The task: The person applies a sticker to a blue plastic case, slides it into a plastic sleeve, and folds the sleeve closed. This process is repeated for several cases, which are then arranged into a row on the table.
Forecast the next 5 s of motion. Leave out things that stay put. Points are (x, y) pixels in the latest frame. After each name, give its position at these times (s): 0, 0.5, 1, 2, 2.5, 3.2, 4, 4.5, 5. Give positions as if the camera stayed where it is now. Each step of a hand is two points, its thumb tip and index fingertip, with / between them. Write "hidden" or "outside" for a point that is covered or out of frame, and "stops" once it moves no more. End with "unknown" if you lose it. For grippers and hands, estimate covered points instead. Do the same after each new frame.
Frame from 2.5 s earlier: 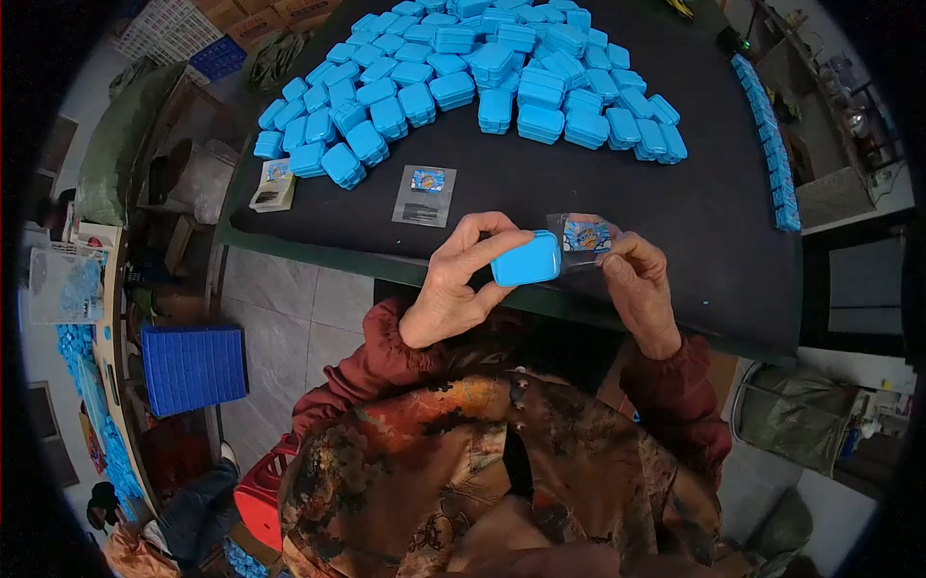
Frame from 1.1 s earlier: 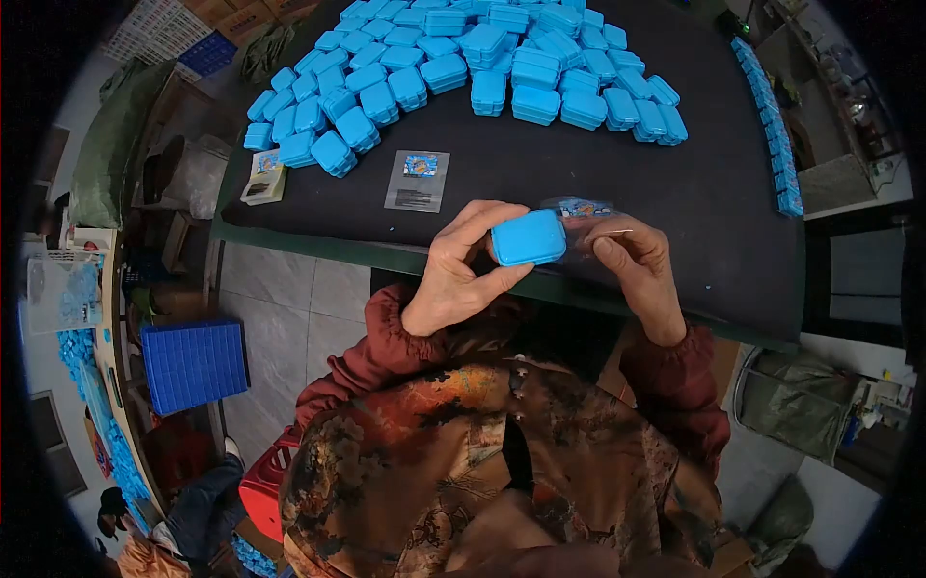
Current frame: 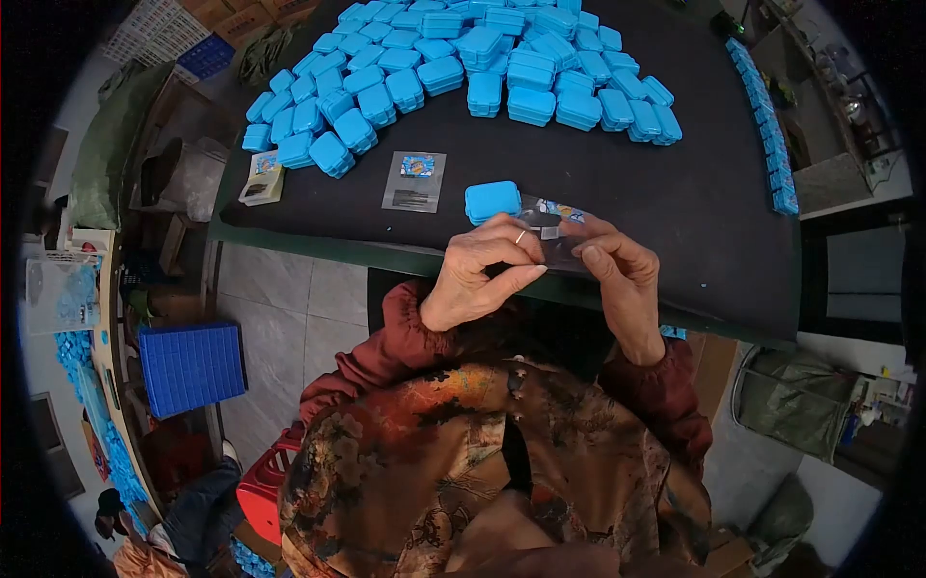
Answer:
blue plastic case: (492, 201) (496, 198) (502, 217) (521, 239) (530, 247) (508, 281) (529, 292) (532, 288) (507, 223)
clear printed plastic sleeve: (554, 233) (568, 226) (574, 221) (580, 246) (589, 250) (588, 237) (580, 244) (586, 254) (580, 248)
left hand: (538, 275)/(533, 269) (491, 223)/(494, 179) (504, 242)/(497, 190) (519, 263)/(524, 214) (528, 272)/(533, 224) (505, 294)/(528, 225) (519, 310)/(552, 270) (520, 307)/(551, 266) (493, 239)/(492, 186)
right hand: (590, 250)/(577, 252) (604, 249)/(593, 249) (606, 250)/(593, 247) (604, 278)/(597, 273) (624, 267)/(611, 271) (625, 254)/(612, 261) (592, 280)/(596, 275) (593, 296)/(595, 286) (587, 298)/(590, 287)

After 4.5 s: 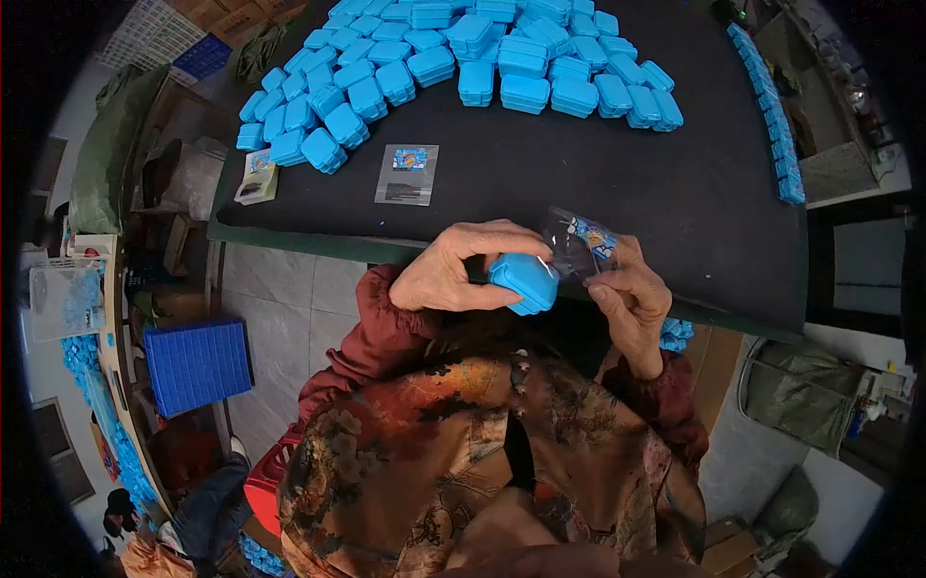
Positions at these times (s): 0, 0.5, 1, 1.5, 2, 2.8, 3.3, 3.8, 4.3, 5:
blue plastic case: (524, 282) (496, 215) (511, 222) (521, 232) (529, 233) (539, 240) (542, 226) (512, 193) stops
clear printed plastic sleeve: (580, 246) (574, 239) (578, 240) (585, 239) (588, 241) (590, 241) (594, 232) (584, 222) (575, 237) (584, 231)
left hand: (512, 302)/(544, 259) (482, 232)/(480, 178) (499, 246)/(494, 192) (507, 261)/(507, 213) (515, 262)/(522, 208) (525, 263)/(533, 216) (529, 250)/(538, 211) (545, 253)/(544, 214) (541, 251)/(546, 251) (516, 225)/(517, 186)
right hand: (588, 289)/(590, 280) (582, 292)/(585, 280) (580, 289)/(584, 274) (587, 288)/(590, 280) (597, 286)/(598, 278) (592, 267)/(589, 260) (591, 265)/(592, 258) (584, 265)/(590, 255) (596, 277)/(592, 269) (610, 264)/(604, 265)

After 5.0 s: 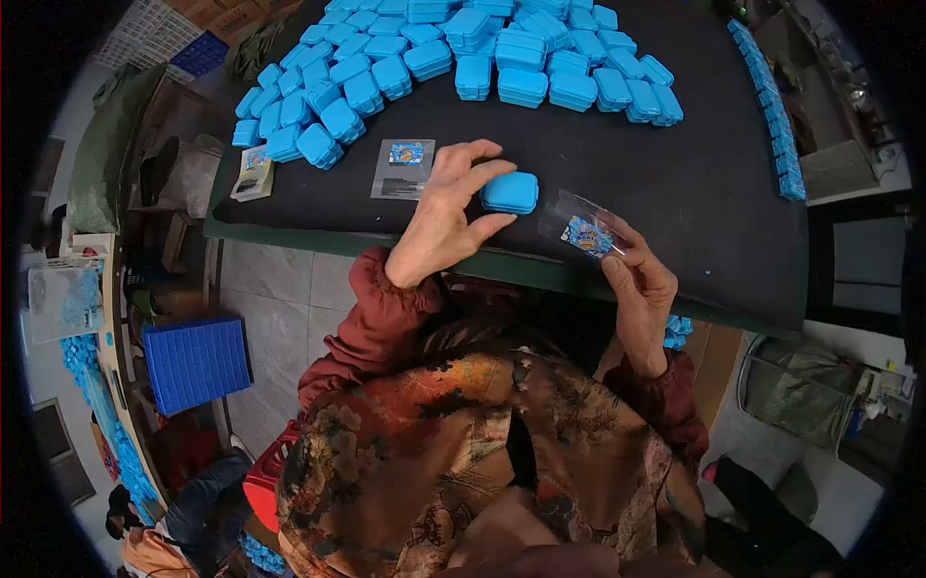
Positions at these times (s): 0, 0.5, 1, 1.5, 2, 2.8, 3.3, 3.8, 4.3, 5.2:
blue plastic case: (509, 192) (509, 192) (524, 220) (526, 231) (529, 227) (534, 236) (531, 236) (531, 237) (537, 235) (524, 189)
clear printed plastic sleeve: (582, 225) (588, 223) (585, 231) (588, 245) (586, 236) (590, 243) (586, 245) (585, 247) (592, 245) (597, 226)
left hand: (513, 220)/(513, 180) (505, 218)/(500, 164) (516, 242)/(518, 197) (522, 252)/(525, 207) (530, 240)/(539, 194) (537, 251)/(554, 215) (533, 251)/(546, 213) (533, 260)/(552, 218) (538, 251)/(554, 216) (515, 207)/(520, 172)
right hand: (608, 259)/(603, 261) (615, 250)/(612, 255) (607, 267)/(605, 267) (604, 280)/(604, 278) (604, 272)/(602, 265) (604, 260)/(604, 260) (599, 272)/(599, 280) (599, 279)/(598, 281) (587, 280)/(590, 274) (603, 266)/(608, 263)

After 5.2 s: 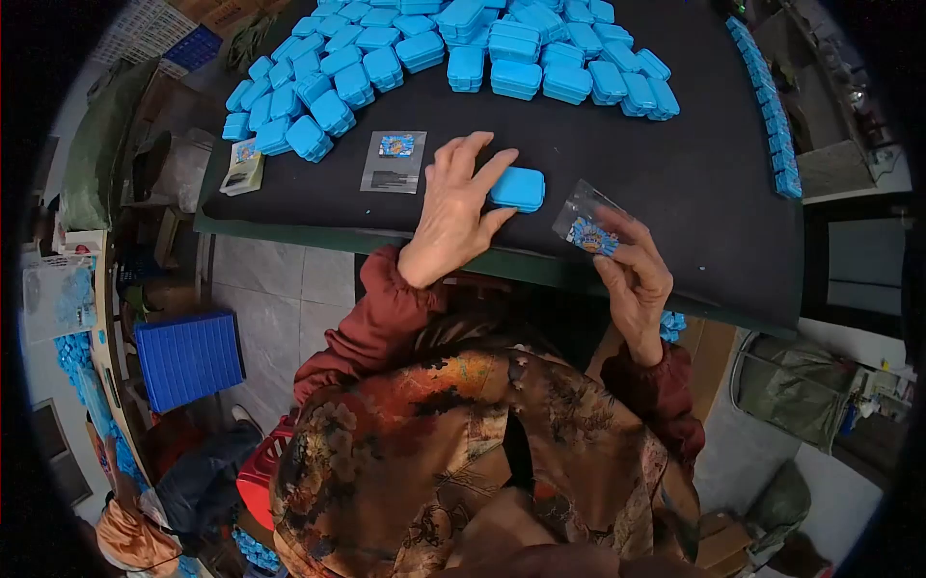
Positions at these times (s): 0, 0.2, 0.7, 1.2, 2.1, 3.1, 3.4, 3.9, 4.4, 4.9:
blue plastic case: (517, 188) (517, 188) (517, 188) (517, 188) (517, 193) (536, 220) (545, 204) (574, 210) (543, 216) (553, 219)
clear printed plastic sleeve: (590, 220) (575, 224) (562, 229) (565, 227) (585, 210) (582, 228) (586, 195) (601, 195) (549, 212) (558, 218)
left hand: (507, 200)/(512, 164) (537, 240)/(543, 222) (540, 231)/(534, 210) (537, 221)/(536, 192) (508, 216)/(505, 165) (524, 248)/(531, 196) (539, 238)/(549, 187) (555, 239)/(558, 188) (549, 259)/(567, 157) (549, 256)/(575, 159)
right hand: (597, 261)/(602, 258) (573, 265)/(582, 262) (566, 270)/(577, 256) (576, 272)/(584, 262) (619, 243)/(599, 242) (608, 258)/(592, 256) (617, 239)/(638, 198) (587, 216)/(584, 186) (530, 244)/(528, 217) (555, 258)/(607, 168)

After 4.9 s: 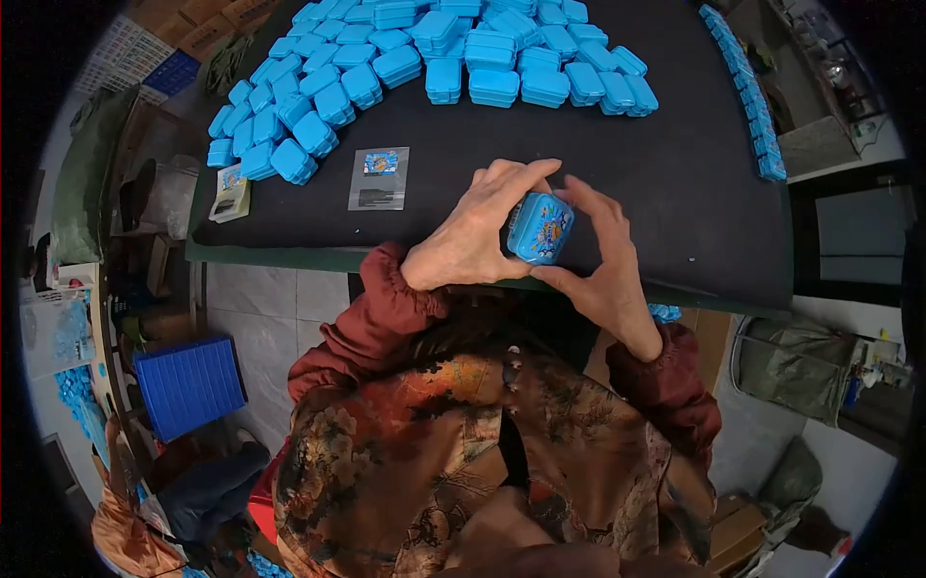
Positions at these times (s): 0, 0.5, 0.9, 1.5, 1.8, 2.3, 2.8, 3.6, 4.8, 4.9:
blue plastic case: (540, 228) (611, 239) (764, 193) (776, 185) stops
clear printed plastic sleeve: (544, 228) (614, 242) (767, 195) (777, 185) stops
clear printed plastic sleeve: (379, 178) (379, 178) (379, 178) (379, 178) (379, 178) (379, 179) (419, 209) (486, 189) (432, 222) (433, 221)
left hand: (539, 263)/(557, 166) (597, 275)/(640, 175) (572, 241)/(582, 149) (489, 209)/(470, 151) (399, 197)/(379, 155) (352, 196)/(352, 174) (371, 198)/(372, 207) (454, 184)/(477, 205) (447, 222)/(446, 217) (431, 211)/(442, 216)
right hand: (544, 264)/(590, 173) (614, 279)/(642, 179) (760, 200)/(793, 190) (770, 184)/(796, 193) (769, 180)/(807, 188) (409, 215)/(381, 171) (463, 198)/(437, 190) (501, 175)/(506, 190) (479, 274)/(492, 277) (495, 260)/(507, 264)

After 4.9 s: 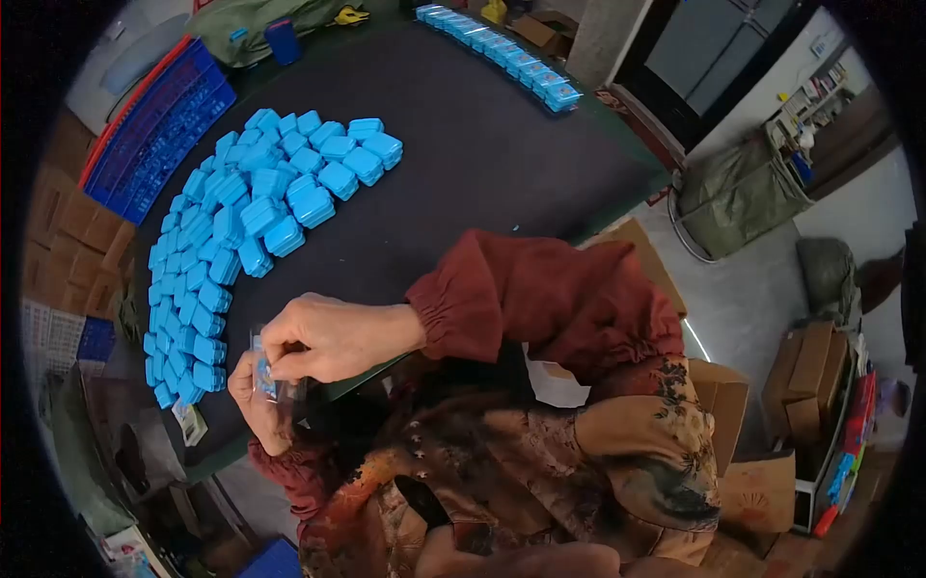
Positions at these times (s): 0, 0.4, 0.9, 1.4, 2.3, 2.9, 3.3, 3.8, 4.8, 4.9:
clear printed plastic sleeve: (272, 370) (289, 225) (383, 227) (382, 247) (341, 285) (349, 293) (356, 292) (347, 303) (351, 265) (351, 265)
blue plastic case: (284, 237) (284, 237) (282, 239) (302, 279) (299, 325) (313, 330) (321, 329) (326, 331) (349, 274) (349, 274)
left hand: (267, 365)/(278, 362) (264, 296)/(259, 282) (306, 232)/(287, 227) (323, 280)/(295, 260) (317, 344)/(280, 308) (329, 348)/(296, 314) (333, 346)/(304, 310) (340, 345)/(308, 303) (352, 291)/(319, 245) (356, 288)/(326, 241)
right hand: (285, 376)/(301, 372) (304, 189)/(300, 209) (408, 198)/(403, 207) (413, 218)/(407, 228) (363, 266)/(358, 276) (366, 278)/(366, 288) (371, 289)/(373, 292) (365, 311)/(361, 308) (362, 293)/(357, 254) (361, 294)/(356, 256)

